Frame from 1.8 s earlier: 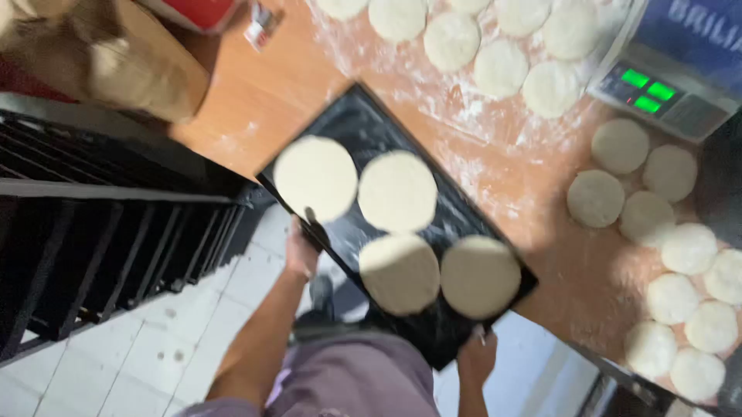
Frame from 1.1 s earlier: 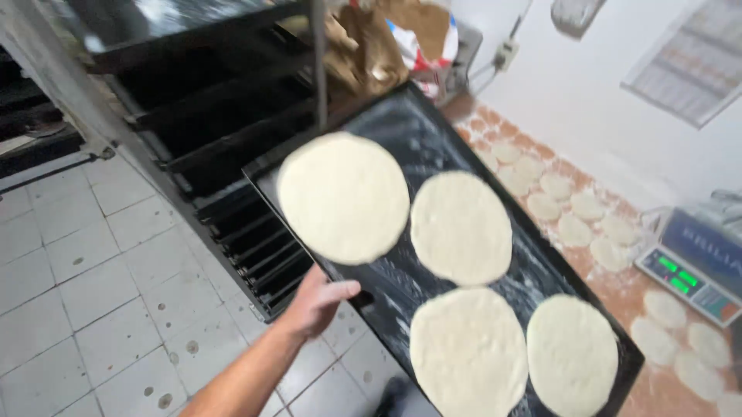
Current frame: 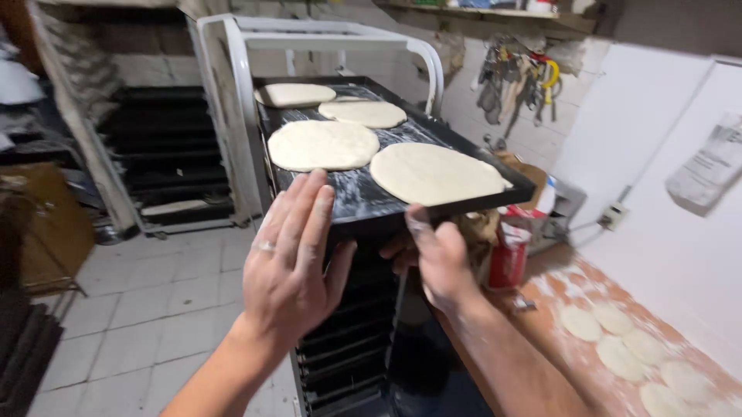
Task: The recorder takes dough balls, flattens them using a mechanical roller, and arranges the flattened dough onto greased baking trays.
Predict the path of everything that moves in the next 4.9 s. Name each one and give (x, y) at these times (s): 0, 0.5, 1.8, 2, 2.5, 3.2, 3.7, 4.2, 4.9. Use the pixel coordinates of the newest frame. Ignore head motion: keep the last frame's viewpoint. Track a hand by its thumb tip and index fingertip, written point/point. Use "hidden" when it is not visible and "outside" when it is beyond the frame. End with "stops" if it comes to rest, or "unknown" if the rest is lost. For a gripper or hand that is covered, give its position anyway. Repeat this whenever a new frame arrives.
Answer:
black baking tray with four flattened dough rounds: (377, 151) (331, 89) hidden hidden hidden hidden hidden hidden hidden
left hand: (352, 244)/(323, 187) (334, 160)/(302, 102) (370, 408)/outside outside outside outside unknown
right hand: (417, 209)/(394, 225) (351, 183)/(340, 204) outside outside outside outside unknown

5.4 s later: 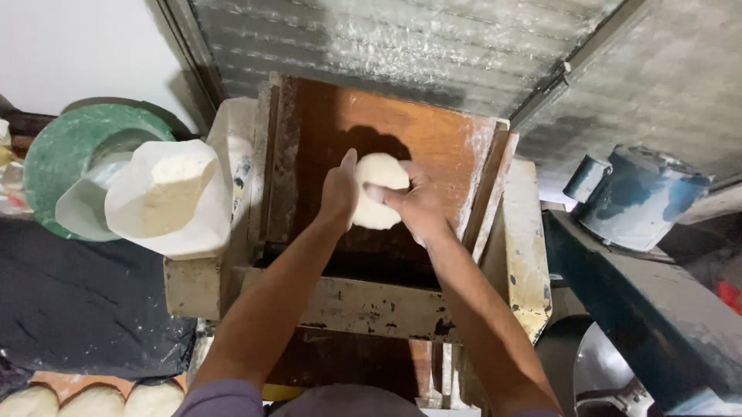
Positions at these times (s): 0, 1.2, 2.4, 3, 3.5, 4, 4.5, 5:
round piece of dough: (379, 191) (385, 200) (344, 277) (350, 386) (349, 208) (349, 263) (327, 393) (357, 191)
left hand: (347, 145)/(368, 170) (352, 156)/(364, 176) (299, 305)/(324, 288) (317, 406)/(321, 380) (301, 318)/(320, 322) (293, 307)/(320, 294) (276, 402)/(315, 367) (268, 336)/(304, 340)
right hand: (373, 191)/(385, 172) (386, 204)/(390, 184) (362, 322)/(353, 319) (393, 342)/(387, 326) (359, 189)/(357, 174) (366, 350)/(366, 333) (369, 386)/(358, 357) (376, 171)/(370, 146)

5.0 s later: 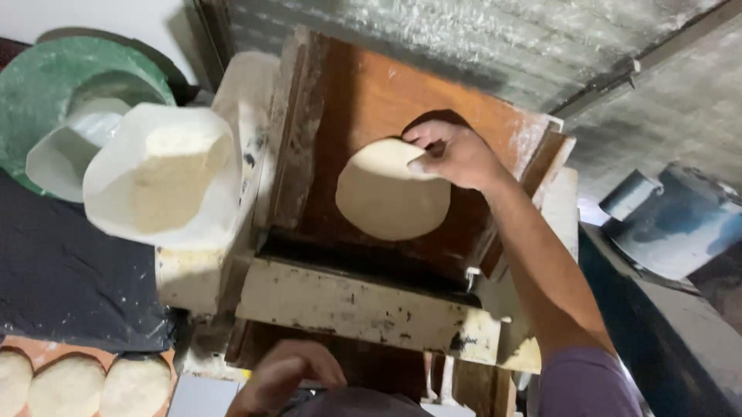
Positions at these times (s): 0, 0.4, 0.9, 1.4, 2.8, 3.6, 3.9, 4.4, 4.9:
round piece of dough: (392, 191) (367, 246) (337, 361) (397, 284) (314, 410) outside outside outside outside
left hand: (282, 354)/(320, 358) (291, 301)/(323, 284) (296, 354)/(322, 333) (323, 390)/(332, 325) outside/(282, 397) outside outside outside outside
right hand: (414, 169)/(410, 137) (399, 362)/(378, 343) (379, 322)/(365, 317) (441, 259)/(422, 216) (353, 401)/(332, 382) outside outside outside outside

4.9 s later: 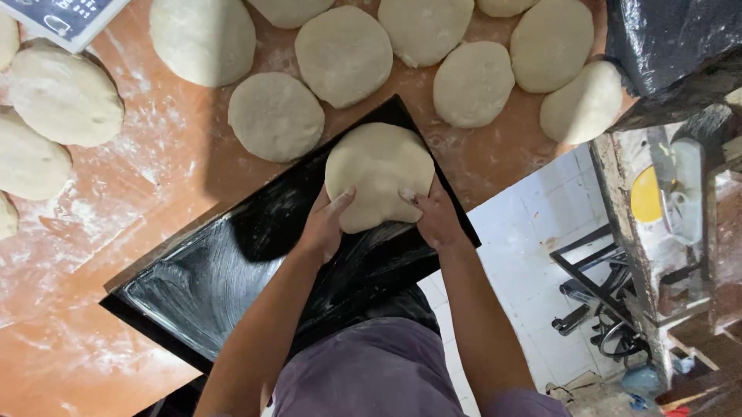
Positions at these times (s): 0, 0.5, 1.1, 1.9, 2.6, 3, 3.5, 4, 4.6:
round piece of dough: (473, 85) (473, 85) (473, 85) (473, 85) (473, 85) (473, 85) (473, 85) (464, 87) outside
left hand: (351, 188)/(350, 168) (350, 194)/(344, 165) (348, 195)/(340, 167) (357, 215)/(315, 164) (351, 234)/(356, 219) (345, 234)/(351, 216) (408, 206)/(400, 159) (425, 281)/(403, 250) outside
right hand: (401, 188)/(408, 156) (402, 187)/(412, 156) (409, 192)/(422, 162) (398, 212)/(435, 175) (370, 235)/(371, 217) (379, 244)/(373, 228) (472, 216)/(488, 196) (470, 86)/(481, 80) outside

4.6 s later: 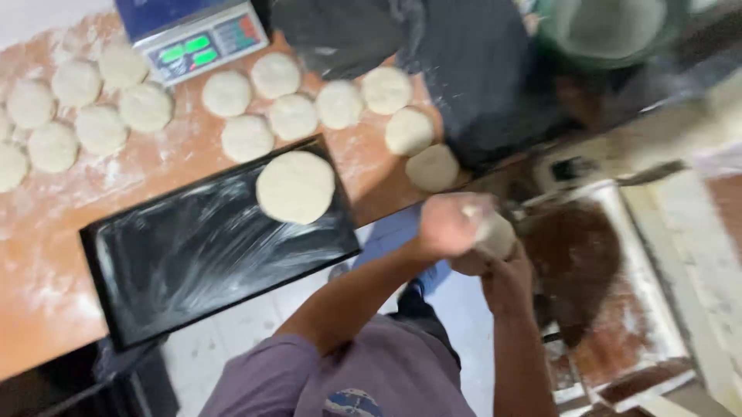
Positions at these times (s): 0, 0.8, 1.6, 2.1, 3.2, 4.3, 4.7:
round piece of dough: (489, 234) outside outside outside outside (710, 229) (673, 255)
left hand: (474, 204)/(477, 199) outside outside outside outside (610, 206)/(630, 215) (600, 224)/(624, 236)
right hand: (486, 250)/(496, 224) outside outside outside outside outside (645, 288)/(623, 273)

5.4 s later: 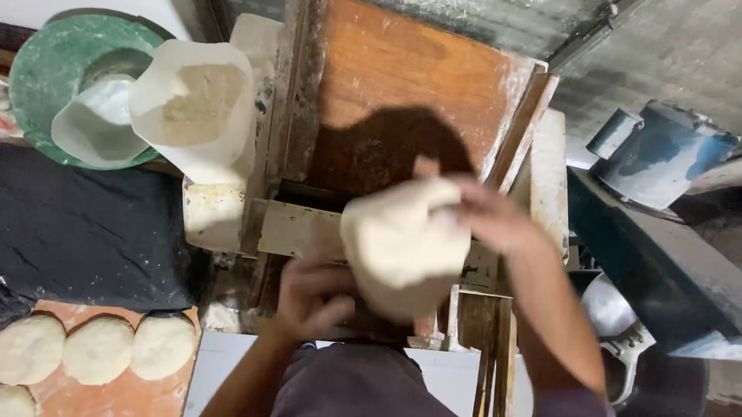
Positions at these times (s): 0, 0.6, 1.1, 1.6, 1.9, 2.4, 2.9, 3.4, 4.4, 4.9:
round piece of dough: (406, 247) (380, 191) (359, 283) (398, 252) (399, 112) (372, 188) (350, 284) outside outside outside
left hand: (358, 302)/(356, 279) (339, 319)/(347, 331) (357, 264)/(356, 251) (357, 308)/(367, 261) (313, 259)/(341, 272) (322, 233)/(345, 227) (295, 265)/(327, 254) outside outside outside
right hand: (435, 221)/(416, 204) (405, 198)/(404, 186) (404, 254)/(385, 249) (443, 245)/(426, 208) (416, 86)/(415, 62) (402, 303)/(382, 293) (382, 280)/(371, 269) (338, 413)/(302, 380) outside outside

